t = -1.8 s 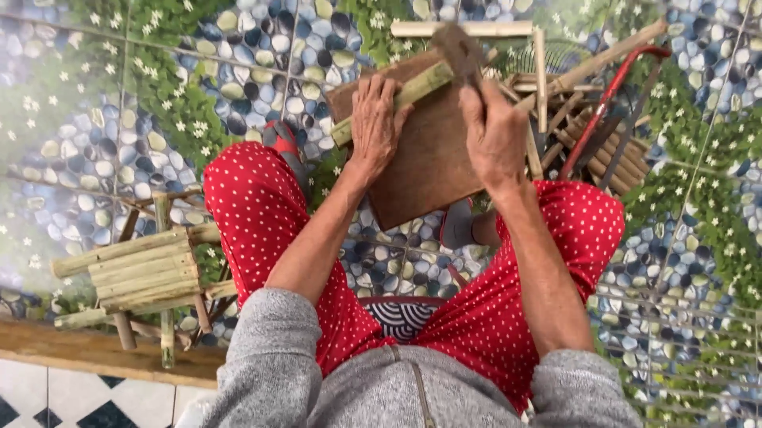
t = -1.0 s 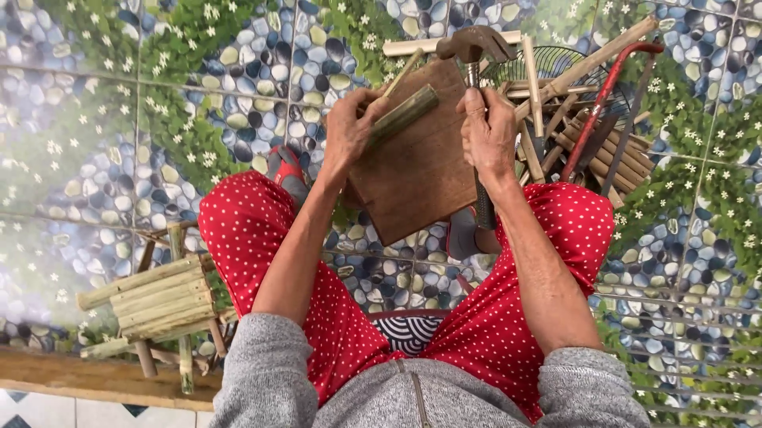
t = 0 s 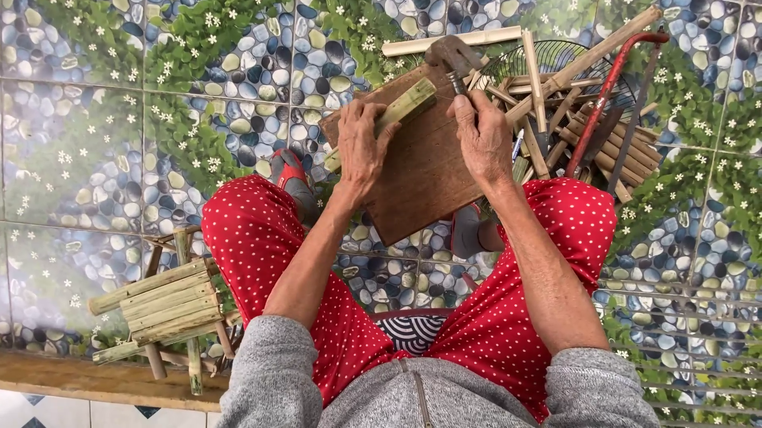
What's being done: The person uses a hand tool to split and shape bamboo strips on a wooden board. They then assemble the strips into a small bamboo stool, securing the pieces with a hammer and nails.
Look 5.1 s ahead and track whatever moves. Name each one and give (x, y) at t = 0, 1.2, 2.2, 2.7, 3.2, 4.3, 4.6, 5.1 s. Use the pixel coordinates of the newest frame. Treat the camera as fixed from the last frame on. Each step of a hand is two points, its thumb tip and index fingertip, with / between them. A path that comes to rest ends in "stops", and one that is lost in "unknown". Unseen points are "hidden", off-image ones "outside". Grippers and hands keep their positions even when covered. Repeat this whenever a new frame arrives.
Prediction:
claw hammer: (469, 113) (480, 89) (471, 124) (464, 121) (456, 127) (472, 117) stops
flat pale bamboo slat: (383, 121) (377, 125) (377, 103) (358, 83) (345, 95) (385, 123) (390, 121) (384, 129)
left hand: (397, 126)/(383, 110) (392, 125)/(381, 117) (371, 91)/(383, 104) (345, 82)/(371, 76) (336, 83)/(341, 91) (396, 146)/(395, 103) (393, 133)/(384, 110) (396, 135)/(385, 117)
right hand: (461, 94)/(450, 116) (469, 102)/(458, 110) (465, 94)/(452, 113) (453, 96)/(447, 116) (442, 105)/(438, 125) (444, 107)/(452, 103) (450, 97)/(457, 97) (464, 102)/(455, 118)

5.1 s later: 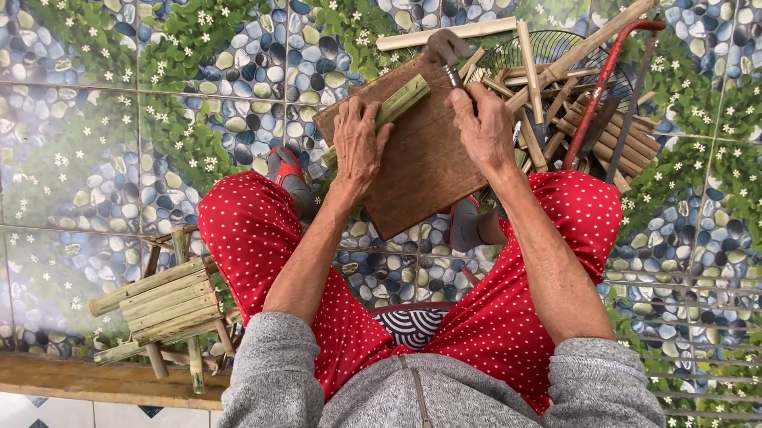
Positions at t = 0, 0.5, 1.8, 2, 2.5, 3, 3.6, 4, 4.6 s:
claw hammer: (469, 105) (462, 95) (465, 96) (464, 103) (466, 104) (459, 162) (451, 152) stops
flat pale bamboo slat: (377, 120) (376, 119) (376, 120) (375, 117) (358, 97) (369, 119) (385, 143) (385, 127) (315, 116)
dark green bamboo piece: (383, 104) (383, 104) (383, 104) (383, 104) (383, 104) (383, 104) (383, 104) (413, 132) (562, 126)
left hand: (390, 126)/(378, 108) (388, 127)/(378, 110) (387, 123)/(377, 109) (386, 118)/(375, 105) (356, 88)/(365, 92) (378, 142)/(367, 132) (384, 162)/(375, 143) (386, 153)/(380, 138) (314, 101)/(328, 90)
right hand: (456, 90)/(448, 107) (455, 90)/(442, 105) (452, 97)/(448, 114) (450, 98)/(446, 117) (449, 85)/(443, 96) (427, 172)/(427, 167) (426, 161)/(425, 145) (434, 129)/(436, 117) (598, 156)/(601, 155)

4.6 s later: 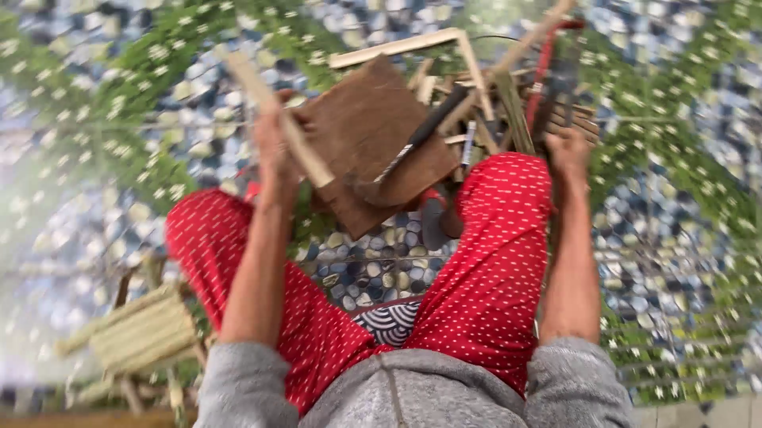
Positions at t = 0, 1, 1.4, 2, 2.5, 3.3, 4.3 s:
flat pale bamboo slat: (280, 119) (106, 262) (171, 228) (148, 258) (153, 262) (133, 280) (70, 156)
slatted bamboo stool frame: (141, 333) (141, 333) (141, 333) (141, 333) (141, 333) (150, 331) outside
left hand: (277, 104)/(290, 94) (96, 397)/(98, 388) (136, 406)/(134, 404) (147, 380)/(148, 376) (156, 372)/(155, 369) (159, 360)/(161, 364) outside
right hand: (548, 136)/(551, 135) (120, 283)/(125, 263) (189, 251)/(197, 235) (170, 278)/(173, 263) (172, 281)/(173, 264) (165, 293)/(156, 276) (85, 188)/(44, 142)

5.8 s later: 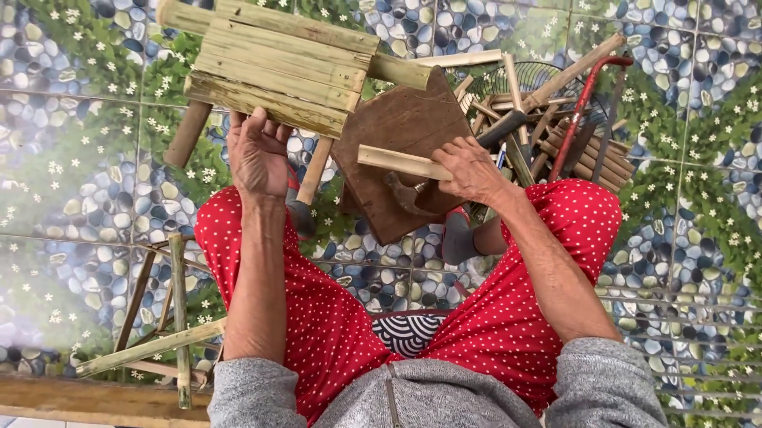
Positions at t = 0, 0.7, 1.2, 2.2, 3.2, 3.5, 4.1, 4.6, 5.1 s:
claw hammer: (458, 160) (553, 96) (540, 101) (518, 100) (378, 190) (320, 253) (255, 175) (290, 193) (442, 262)
flat pale bamboo slat: (414, 165) (541, 44) (525, 59) (493, 66) (373, 127) (400, 123) (382, 175) (389, 176) (389, 176)
slatted bamboo stool frame: (283, 69) (367, 106) (403, 131) (408, 123) (407, 129) stops
left hand: (260, 117)/(243, 96) (352, 145)/(326, 131) (388, 167)/(370, 148) (394, 163)/(386, 163) (337, 152)/(346, 159) (275, 173)/(291, 165) (163, 157)/(183, 140) (186, 150)/(216, 137) (295, 156)/(339, 144)
right hand: (442, 184)/(442, 167) (531, 76)/(551, 65) (510, 78)/(535, 72) (486, 88)/(503, 77) (384, 179)/(398, 160) (416, 167)/(417, 149) (395, 197)/(402, 173) (418, 180)/(415, 168) (424, 246)/(431, 224)

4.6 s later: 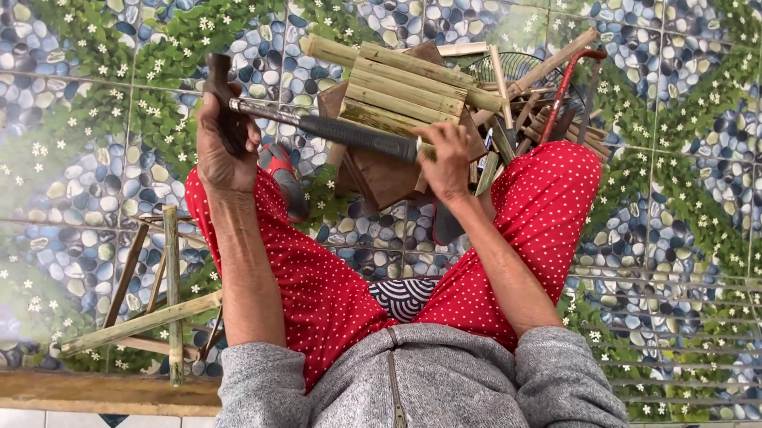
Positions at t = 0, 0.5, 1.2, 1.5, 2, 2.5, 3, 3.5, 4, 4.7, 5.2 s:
claw hammer: (310, 124) (550, 128) (627, 191) (574, 203) (564, 202) (573, 197) (573, 197) (573, 197) hidden hidden hidden
dark green bamboo piece: (501, 140) (501, 140) (501, 140) (501, 140) (501, 140) (501, 140) (508, 152) (511, 146) (628, 81) (385, 206) (377, 196)
left hand: (202, 94)/(230, 86) (309, 102)/(348, 95) (349, 88)/(347, 80) (334, 88)/(331, 79) (330, 84)/(325, 76) (325, 78)/(312, 77) (336, 73)/(323, 74) (325, 79)/(317, 77) (328, 115)/(318, 106) (307, 147)/(301, 136) (326, 157)/(324, 150)
right hand: (417, 145)/(416, 132) (429, 192)/(435, 173) (538, 228)/(538, 227) (509, 246)/(511, 243) (519, 247)/(525, 241) (516, 195)/(520, 198) (516, 176)/(515, 181) (517, 168)/(518, 172) (632, 126)/(640, 127) (433, 222)/(429, 217) (420, 212)/(418, 211)

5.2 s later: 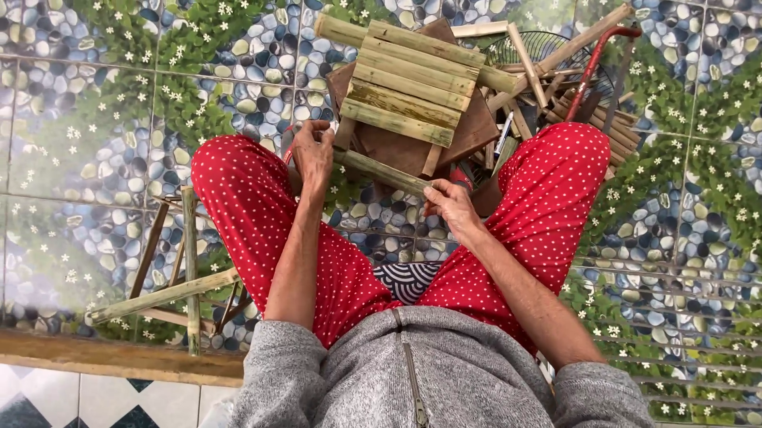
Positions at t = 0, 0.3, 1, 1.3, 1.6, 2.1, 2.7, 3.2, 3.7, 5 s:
dark green bamboo piece: (381, 172) (385, 174) (398, 153) (396, 145) (398, 143) (397, 143) (397, 139) (396, 138) (399, 137) hidden
right hand: (424, 189)/(422, 188) (423, 188)/(422, 189) (445, 175)/(455, 161) (440, 172)/(451, 152) (446, 165)/(458, 145) (442, 165)/(455, 145) (444, 158)/(457, 137) (445, 157)/(456, 137) (450, 152)/(461, 135) (495, 123)/(502, 106)

